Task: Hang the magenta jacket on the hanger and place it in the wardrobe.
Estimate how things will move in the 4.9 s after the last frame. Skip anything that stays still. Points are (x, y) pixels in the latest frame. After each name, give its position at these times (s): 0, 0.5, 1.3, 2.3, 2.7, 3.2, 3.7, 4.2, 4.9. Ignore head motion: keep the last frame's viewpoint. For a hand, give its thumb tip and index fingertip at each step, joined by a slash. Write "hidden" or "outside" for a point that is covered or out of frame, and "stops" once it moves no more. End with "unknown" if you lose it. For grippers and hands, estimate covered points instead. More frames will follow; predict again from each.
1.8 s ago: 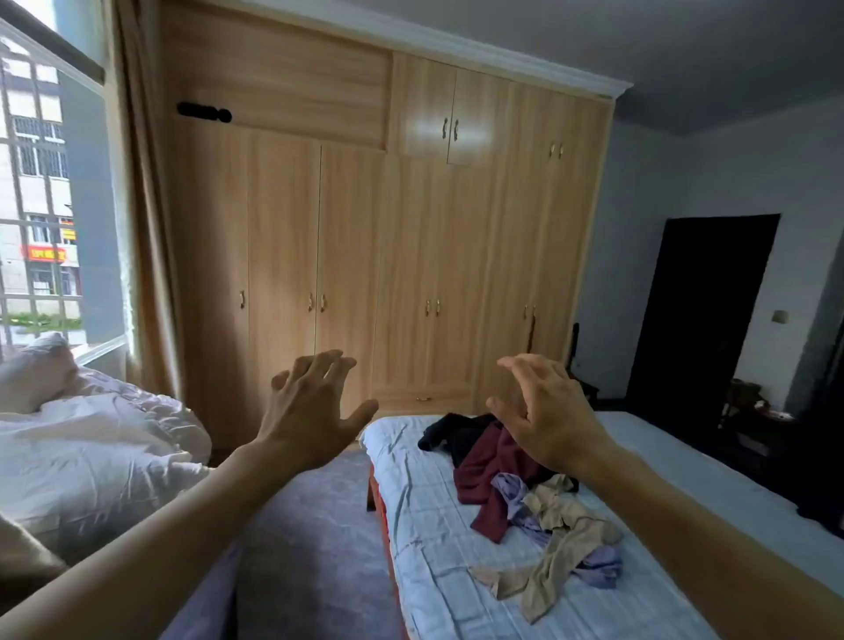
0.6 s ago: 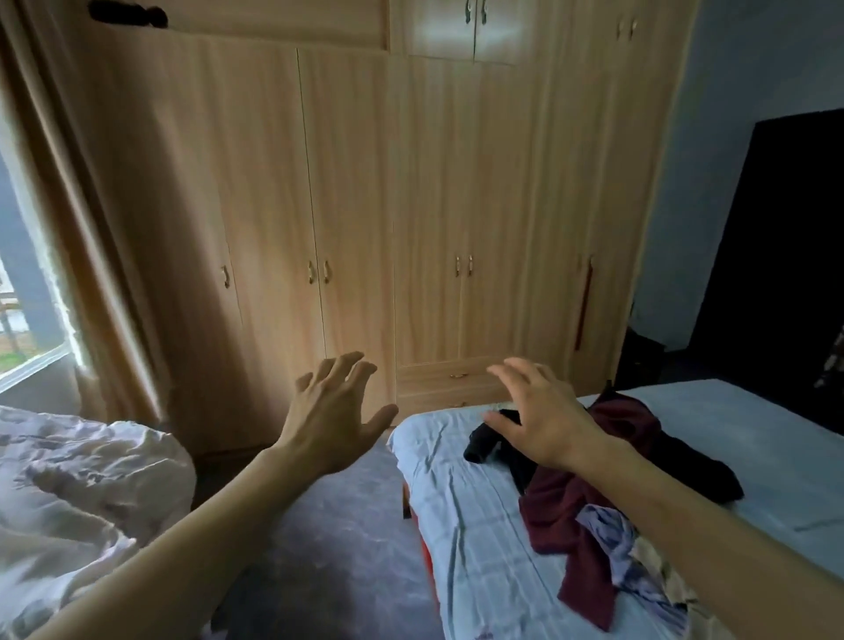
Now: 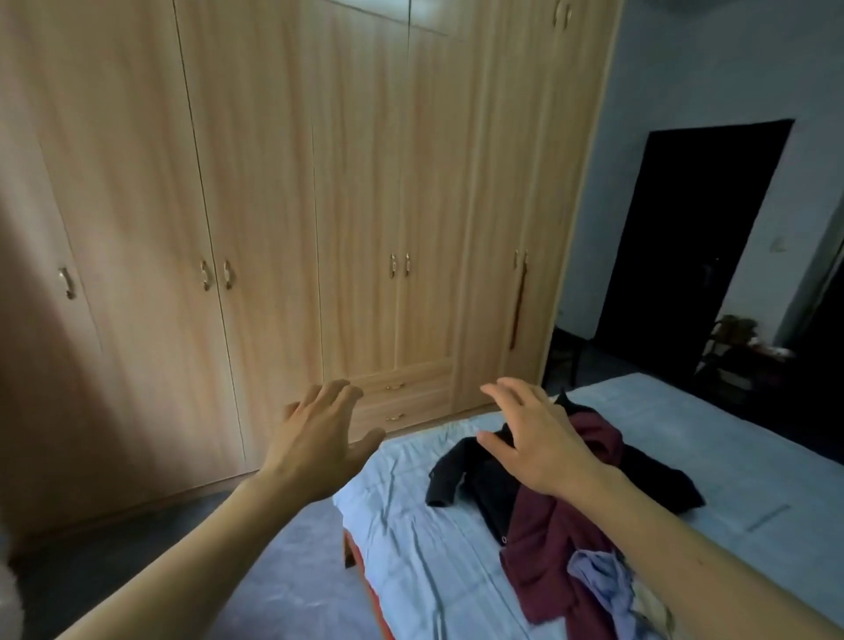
magenta jacket: (551, 525) (551, 525) (551, 525) (551, 525) (551, 525) (551, 525) (540, 514) (543, 509) (564, 474)
left hand: (385, 428)/(363, 390) (433, 356)/(425, 338) (489, 357)/(497, 345) (529, 389)/(535, 379) (539, 403)/(544, 396) (555, 434)/(563, 429) (544, 448)/(561, 448) (556, 442)/(567, 441) (578, 407)/(596, 395)
right hand: (477, 430)/(483, 381) (505, 362)/(518, 340) (524, 376)/(550, 363) (561, 402)/(585, 399) (559, 410)/(577, 409) (556, 448)/(573, 449) (561, 469)/(570, 460) (572, 467)/(578, 462) (606, 438)/(607, 427)

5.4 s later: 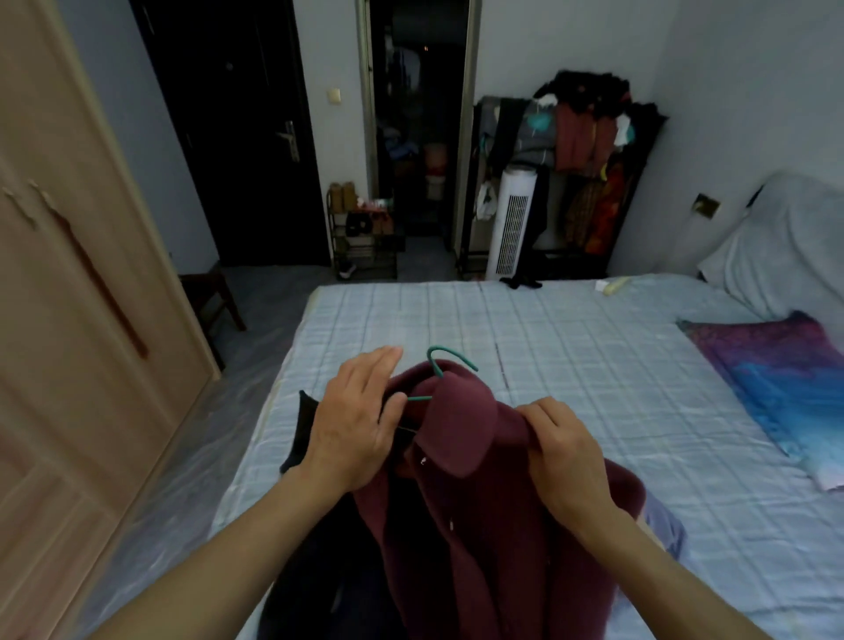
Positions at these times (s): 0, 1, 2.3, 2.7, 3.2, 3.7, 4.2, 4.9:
magenta jacket: (488, 541) (498, 575) (501, 598) (499, 600) (502, 604) (540, 593) (528, 581) (502, 504)
teal clothes hanger: (437, 385) (486, 413) (495, 430) (492, 430) (491, 429) (511, 393) (516, 329) (499, 77)
left hand: (401, 390)/(394, 347) (317, 423)/(337, 403) (344, 439)/(343, 431) (299, 429)/(325, 425) (283, 397)/(311, 392) (420, 427)/(447, 424) (541, 470)/(579, 467) (535, 293)/(541, 161)
right hand: (537, 441)/(519, 420) (598, 467)/(567, 437) (614, 486)/(584, 458) (612, 486)/(581, 456) (606, 477)/(583, 455) (615, 491)/(586, 455) (589, 473)/(572, 435) (612, 282)/(599, 240)

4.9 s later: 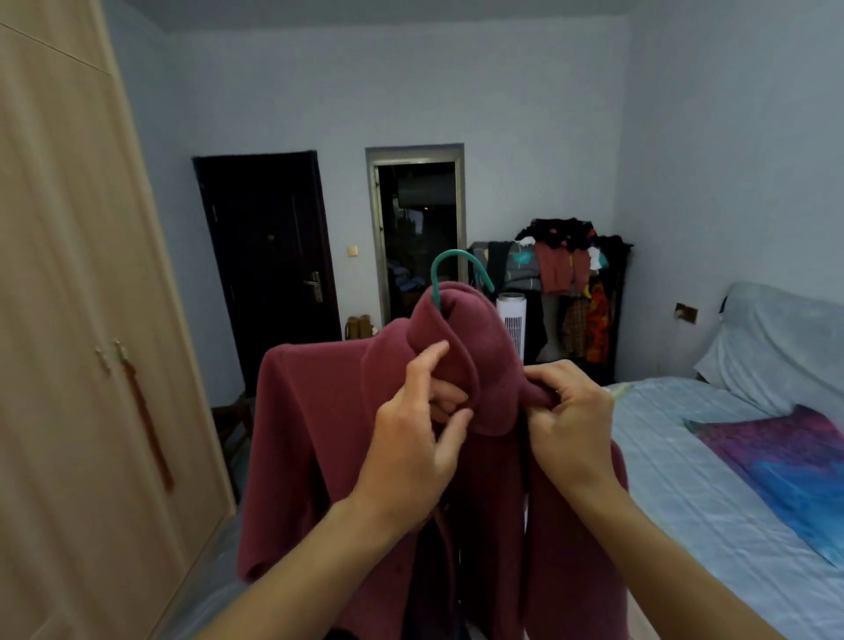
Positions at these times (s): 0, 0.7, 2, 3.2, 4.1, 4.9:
magenta jacket: (448, 528) (431, 560) (422, 599) (456, 595) (461, 616) (455, 616)
teal clothes hanger: (437, 301) (458, 327) (416, 342) (435, 414) (438, 412) (454, 405)
left hand: (466, 408)/(453, 345) (360, 376)/(374, 362) (368, 425)/(386, 380) (375, 379)/(390, 385) (400, 424)/(394, 415) (382, 468)/(381, 419)
right hand: (528, 397)/(510, 373) (531, 407)/(521, 395) (456, 433)/(446, 398) (467, 432)/(469, 412) (471, 433)/(471, 413) (485, 427)/(485, 404)

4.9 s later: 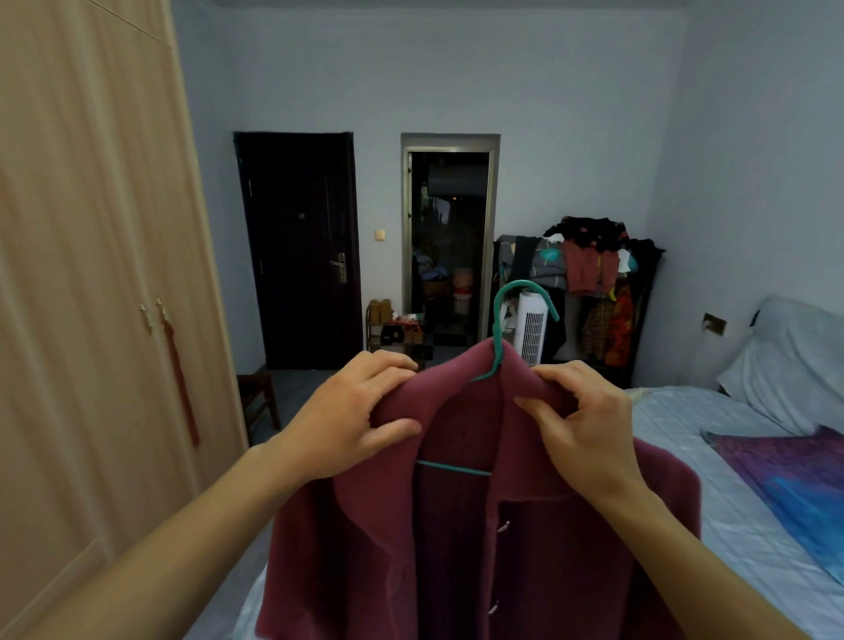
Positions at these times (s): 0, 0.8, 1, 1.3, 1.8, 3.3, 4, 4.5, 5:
magenta jacket: (481, 554) (481, 549) (473, 546) (453, 537) (384, 579) hidden hidden hidden hidden
teal clothes hanger: (492, 373) (488, 351) (475, 358) (448, 352) (378, 360) hidden hidden hidden hidden
left hand: (423, 423)/(422, 381) (449, 395)/(455, 375) (435, 391)/(441, 371) (407, 384)/(410, 359) (328, 397)/(323, 368) unknown
right hand: (518, 397)/(521, 375) (502, 399)/(507, 364) (507, 404)/(499, 362) (494, 387)/(488, 338) (437, 393)/(435, 345) unknown

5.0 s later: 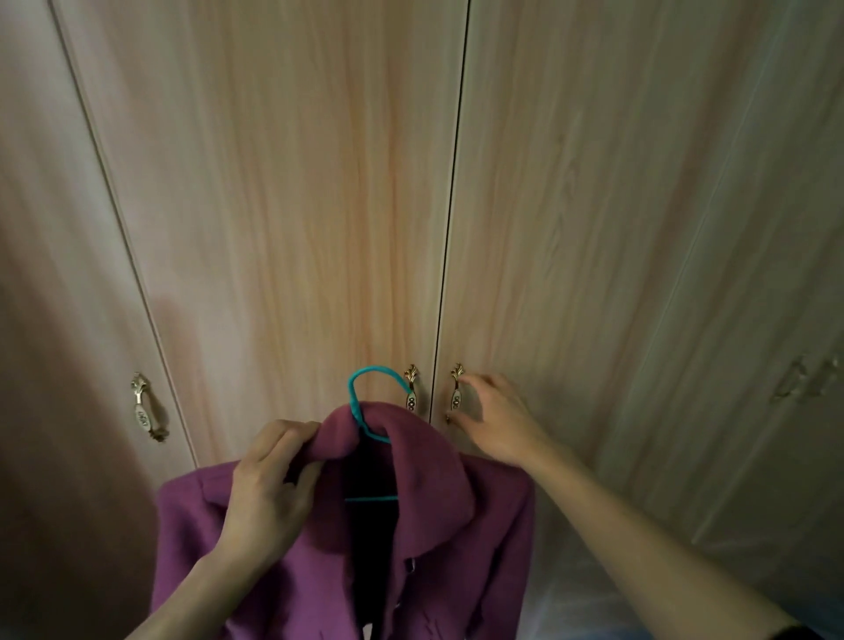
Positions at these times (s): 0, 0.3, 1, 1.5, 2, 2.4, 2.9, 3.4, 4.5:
magenta jacket: (356, 561) (352, 530) (340, 536) (325, 560) (328, 603) outside outside outside outside
teal clothes hanger: (369, 433) (357, 429) (350, 436) (346, 445) (359, 475) (402, 522) outside outside (629, 515)
wooden wardrobe door: (567, 310) (559, 310) (561, 320) (568, 323) (581, 316) (609, 329) (736, 389) (840, 377) outside
left hand: (316, 465)/(321, 436) (314, 454)/(318, 434) (306, 457)/(313, 438) (296, 467)/(302, 447) (302, 496)/(311, 472) (331, 539)/(339, 511) outside/(506, 637) outside (555, 540)/(561, 505)
right hand: (451, 410)/(460, 374) (437, 416)/(441, 381) (439, 428)/(426, 366) (463, 419)/(448, 383) (489, 441)/(463, 404) (544, 493)/(497, 437) (727, 625)/(680, 542) outside (721, 610)/(725, 543)

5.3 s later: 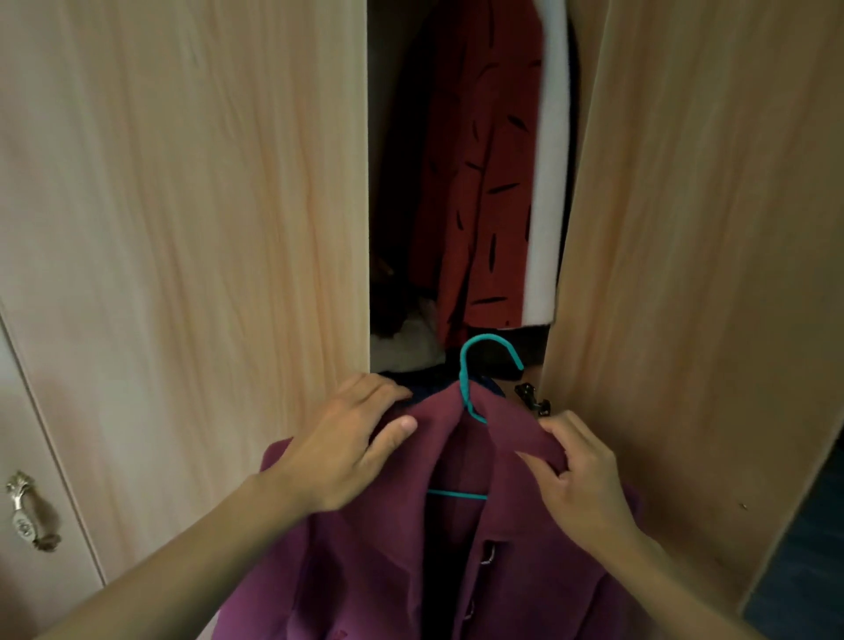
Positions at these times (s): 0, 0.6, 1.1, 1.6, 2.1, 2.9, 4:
magenta jacket: (442, 554) (465, 492) (486, 494) (482, 568) outside outside outside
teal clothes hanger: (472, 413) (464, 392) (479, 394) (457, 441) (436, 553) outside outside
wooden wardrobe door: (198, 343) (197, 308) (214, 330) (238, 348) (185, 405) outside hidden
left hand: (411, 415)/(413, 395) (391, 365)/(379, 324) (372, 365)/(390, 330) (369, 412)/(397, 373) (327, 509)/(365, 459) unknown
right hand: (516, 452)/(527, 437) (512, 419)/(518, 405) (522, 415)/(528, 400) (511, 450)/(516, 440) (511, 568)/(519, 552) outside outside

